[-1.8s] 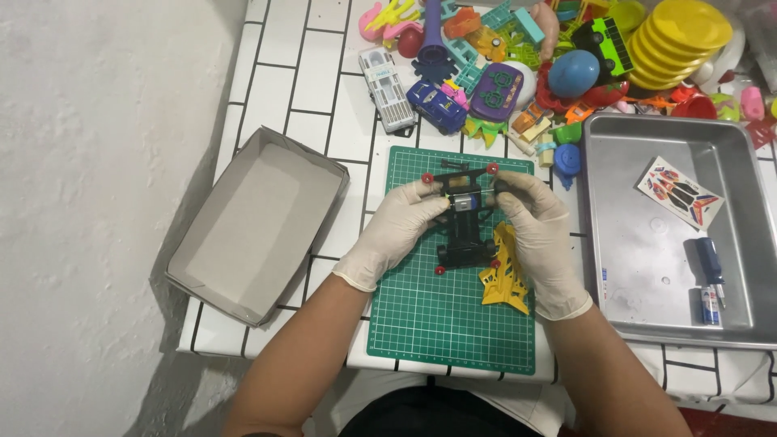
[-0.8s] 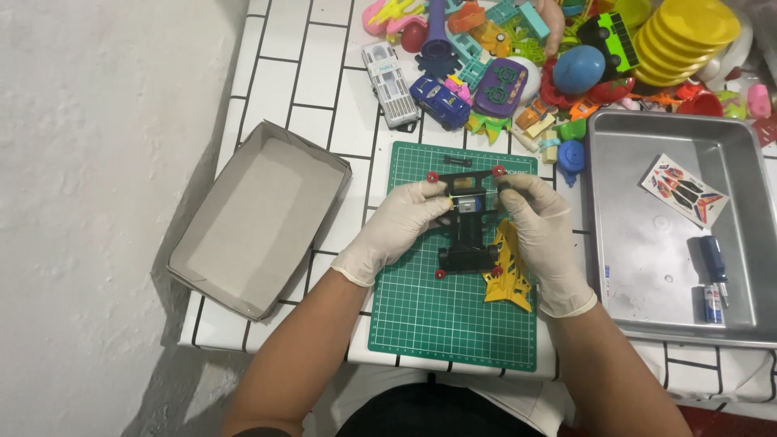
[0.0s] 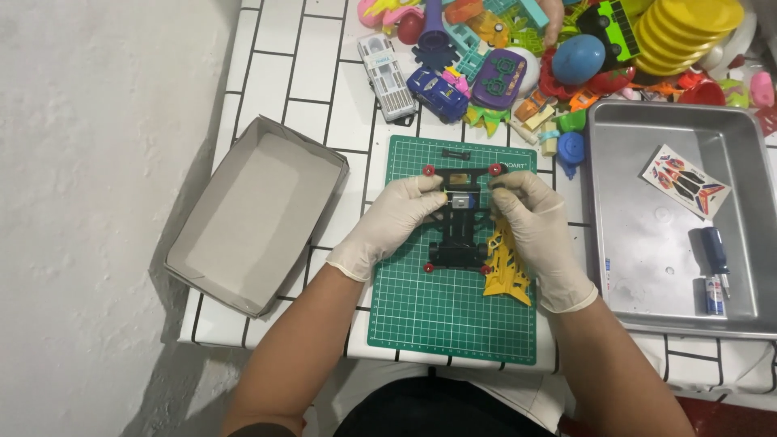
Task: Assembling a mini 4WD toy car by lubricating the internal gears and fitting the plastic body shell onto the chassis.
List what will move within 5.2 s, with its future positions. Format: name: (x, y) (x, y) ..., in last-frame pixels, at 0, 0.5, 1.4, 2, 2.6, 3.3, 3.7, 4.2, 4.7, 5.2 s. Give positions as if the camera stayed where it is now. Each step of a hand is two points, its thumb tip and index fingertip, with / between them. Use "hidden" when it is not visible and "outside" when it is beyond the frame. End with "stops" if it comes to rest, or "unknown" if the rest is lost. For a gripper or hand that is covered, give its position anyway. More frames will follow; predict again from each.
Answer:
black toy car chassis with red rollers: (460, 218) (458, 217) (452, 219) (460, 216) (465, 218) (467, 212) (464, 211) (457, 212) (432, 168) (505, 148)
left hand: (447, 196)/(451, 184) (452, 196)/(457, 182) (445, 198)/(451, 185) (455, 197)/(457, 182) (459, 198)/(462, 184) (461, 197)/(452, 176) (457, 190)/(451, 173) (452, 188)/(445, 169) (411, 155)/(400, 136) (415, 162)/(439, 146)
right hand: (486, 189)/(487, 187) (500, 181)/(483, 182) (483, 197)/(483, 179) (489, 192)/(490, 170) (490, 191)/(491, 172) (491, 195)/(502, 178) (487, 196)/(496, 170) (487, 193)/(490, 180) (496, 198)/(504, 152) (529, 171)/(546, 136)

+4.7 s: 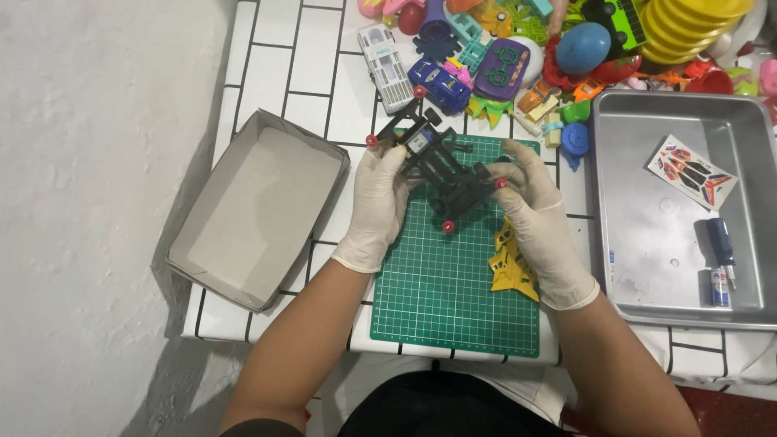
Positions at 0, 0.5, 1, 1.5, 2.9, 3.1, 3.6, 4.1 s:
black toy car chassis with red rollers: (435, 160) (509, 139) (468, 217) (439, 175) (428, 170) stops
small black wheel: hidden hidden hidden (503, 167) (465, 196) stops
left hand: (413, 147)/(401, 128) (418, 154)/(442, 137) (448, 180)/(471, 198) (445, 171)/(451, 153) (431, 159)/(440, 148) (423, 154)/(436, 146) (417, 152)/(436, 154) (421, 150)/(437, 155)
right hand: (500, 190)/(508, 143) (534, 163)/(551, 126) (506, 188)/(510, 151) (506, 178)/(508, 152) (465, 204)/(463, 183) stops

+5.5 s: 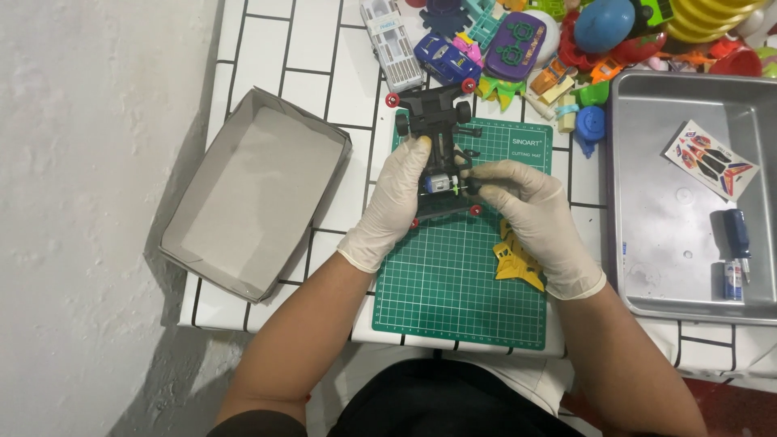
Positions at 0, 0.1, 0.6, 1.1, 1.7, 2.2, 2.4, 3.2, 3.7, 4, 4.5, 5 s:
left hand: (444, 138)/(455, 136) (438, 138)/(454, 138) (443, 140)/(454, 139) (435, 140)/(453, 137) (441, 142)/(455, 136) (445, 134)/(455, 137) (452, 137)/(452, 142) (462, 153)/(460, 151) (461, 154)/(459, 150) (460, 151)/(457, 150) (466, 157)/(462, 156) (466, 155)/(461, 154)
right hand: (477, 187)/(473, 170) (474, 195)/(474, 172) (471, 197)/(472, 178) (469, 201)/(474, 183) (467, 202)/(472, 185) (467, 196)/(472, 178) (479, 191)/(483, 168) (498, 177)/(489, 182) (490, 197)/(482, 175) (483, 194)/(482, 179) (482, 189)/(485, 175) (479, 201)/(484, 181)

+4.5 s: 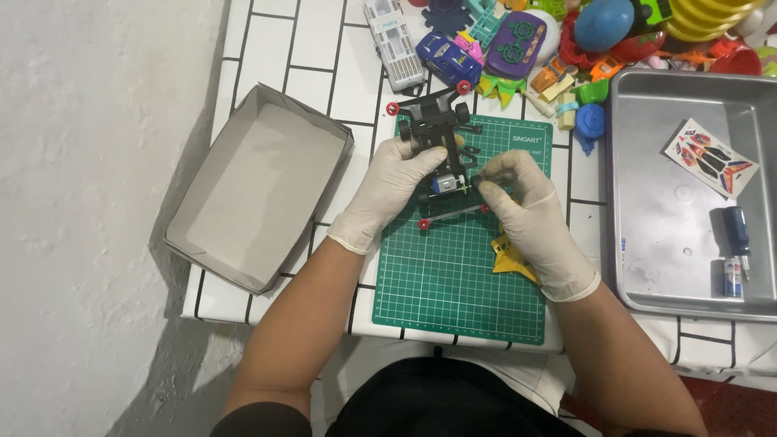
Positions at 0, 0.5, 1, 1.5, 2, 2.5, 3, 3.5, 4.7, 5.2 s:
right hand: (483, 184)/(487, 170) (480, 195)/(485, 175) (483, 182)/(486, 176) (479, 194)/(484, 175) (478, 183)/(483, 183) (477, 196)/(481, 180) (474, 185)/(481, 182) (481, 199)/(478, 175) (468, 185)/(466, 175) (478, 182)/(472, 205)

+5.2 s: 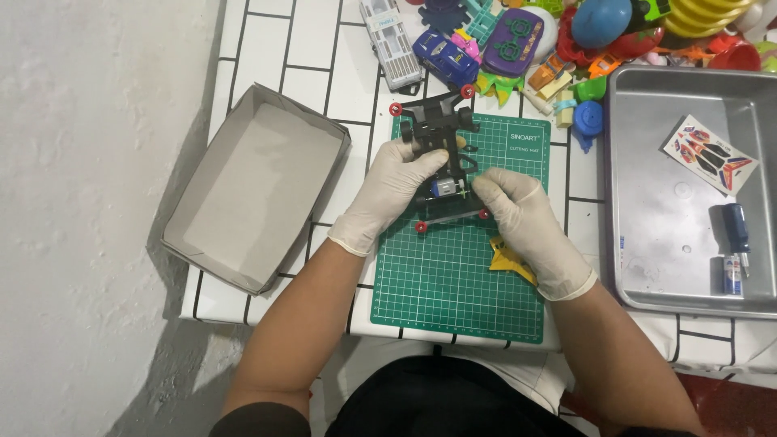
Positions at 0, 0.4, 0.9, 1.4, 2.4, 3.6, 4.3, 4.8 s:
right hand: (476, 180)/(470, 203) (493, 169)/(473, 200) (470, 186)/(467, 201) (471, 170)/(470, 222) (481, 183)/(473, 216) (474, 188)/(469, 193) (510, 165)/(496, 147) (503, 174)/(492, 147)

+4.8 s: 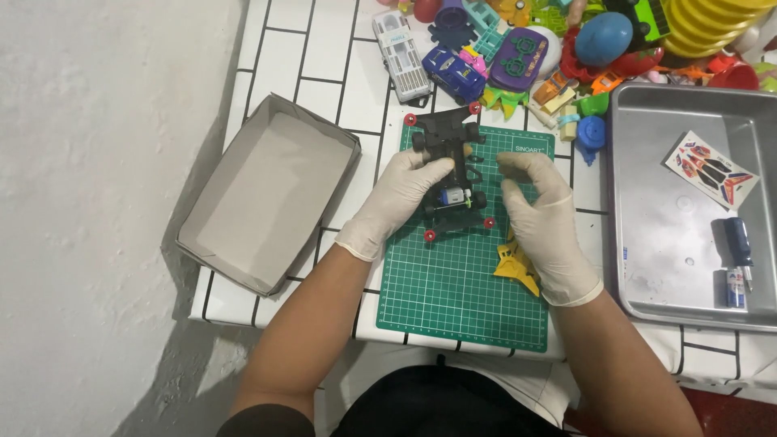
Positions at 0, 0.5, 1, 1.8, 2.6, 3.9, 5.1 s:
black toy car chassis with red rollers: (450, 174) (469, 208) (467, 209) (467, 210) (452, 225) stops
small black wheel: (480, 199) (479, 245) (465, 247) (472, 248) (476, 253) stops
blue and white AA battery: (733, 288) (733, 288) (733, 288) (733, 288) (733, 288) hidden (481, 178)
left hand: (474, 164)/(473, 162) (486, 199)/(486, 201) (491, 206)/(491, 205) (479, 191)/(480, 205) (440, 144)/(446, 141) (407, 138)/(423, 149) (437, 146)/(445, 153)
right hand: (508, 185)/(498, 158) (487, 191)/(494, 146) (484, 197)/(492, 150) (491, 196)/(497, 152) (459, 203)/(451, 183) (649, 228)/(632, 201) (496, 180)/(486, 165)

